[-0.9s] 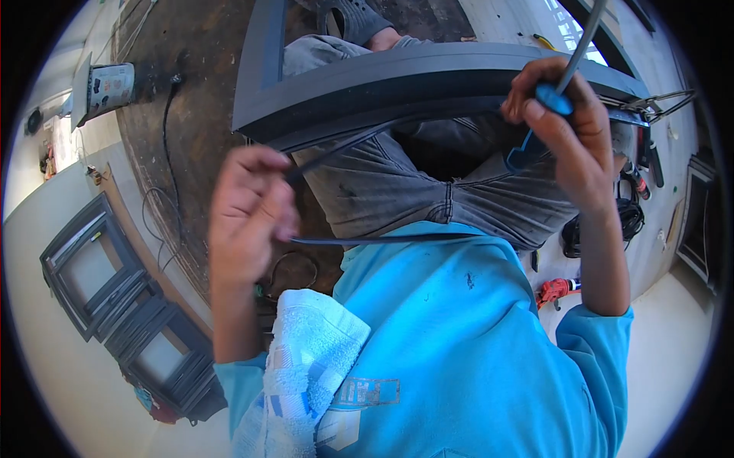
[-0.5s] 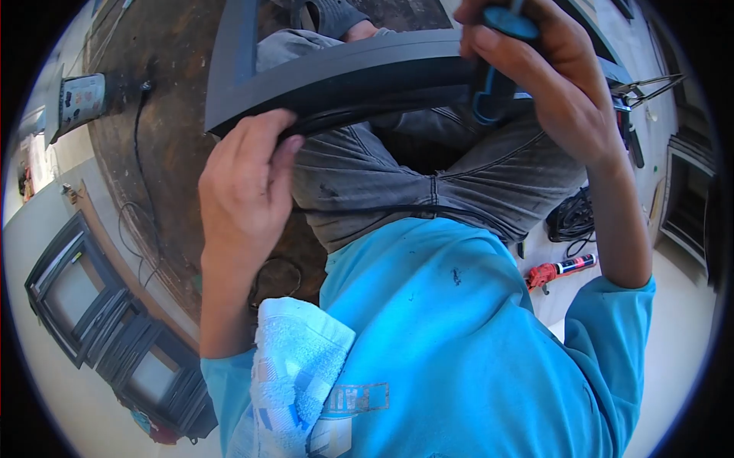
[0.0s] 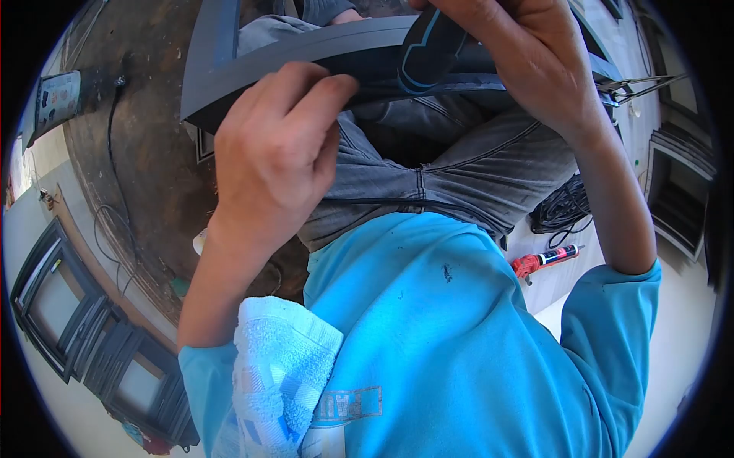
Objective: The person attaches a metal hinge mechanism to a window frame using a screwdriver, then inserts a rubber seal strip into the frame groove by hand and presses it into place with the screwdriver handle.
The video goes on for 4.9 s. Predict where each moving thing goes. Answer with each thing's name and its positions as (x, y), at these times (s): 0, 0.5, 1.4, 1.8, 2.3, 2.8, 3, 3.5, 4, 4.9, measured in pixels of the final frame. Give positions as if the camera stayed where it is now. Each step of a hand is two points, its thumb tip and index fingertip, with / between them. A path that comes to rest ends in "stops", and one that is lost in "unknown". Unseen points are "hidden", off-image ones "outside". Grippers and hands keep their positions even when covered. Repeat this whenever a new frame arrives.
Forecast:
blue and black screwdriver: (442, 29) (444, 33) (410, 39) (436, 33) (432, 41) (417, 50) (391, 49) (361, 58) (367, 46) (351, 37)
black rubber seal strip: (350, 202) (341, 203) (339, 209) (345, 205) (346, 206) (347, 205) (343, 205) (339, 208) (334, 209) (327, 205)
left hand: (323, 118)/(348, 91) (323, 110)/(343, 98) (333, 108)/(342, 101) (351, 107)/(361, 94) (364, 103)/(373, 93) (355, 102)/(363, 90) (322, 111)/(336, 97) (318, 113)/(332, 95) (316, 103)/(323, 90) (284, 117)/(298, 98)
right hand: outside (419, 46)/outside (404, 5)/outside outside (439, 11)/outside (436, 21)/outside outside (365, 13)/outside (367, 20)/outside (329, 29)/outside

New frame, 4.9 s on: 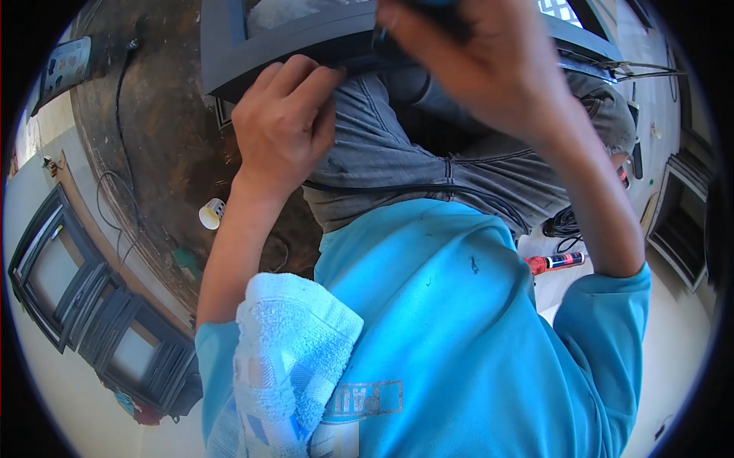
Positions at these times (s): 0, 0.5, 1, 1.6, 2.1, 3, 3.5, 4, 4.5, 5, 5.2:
blue and black screwdriver: (427, 11) (400, 27) (396, 24) (373, 39) (461, 19) (358, 48) (394, 5) outside outside (362, 29) (363, 26)
black rubber seal strip: (358, 190) (347, 192) (343, 197) (333, 194) (331, 195) (330, 196) (320, 197) (319, 196) (319, 196) (306, 194) (299, 199)
left hand: (319, 88)/(338, 70) (322, 95)/(337, 76) (305, 99)/(325, 76) (295, 105)/(309, 83) (304, 100)/(311, 84) (289, 110)/(305, 85) (271, 113)/(282, 90) (273, 117)/(284, 94) (279, 121)/(289, 100) (260, 128)/(249, 111) (258, 125)/(251, 115)
right hand: outside (381, 33)/outside (374, 36)/outside (363, 32)/outside (361, 65)/(352, 21) (332, 62)/(313, 40) (326, 53)/(301, 10) (297, 50)/outside (303, 49)/outside (334, 53)/(328, 9) (336, 53)/(330, 8)

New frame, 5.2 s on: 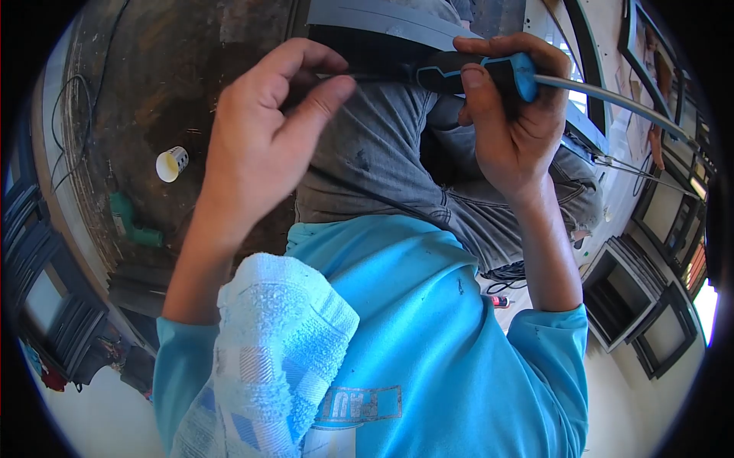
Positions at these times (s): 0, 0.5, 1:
left hand: (341, 87)/(337, 72) (328, 80)/(344, 64) (347, 93)/(365, 79)
right hand: (472, 75)/(502, 42) (476, 66)/(507, 25) (471, 64)/(495, 29)

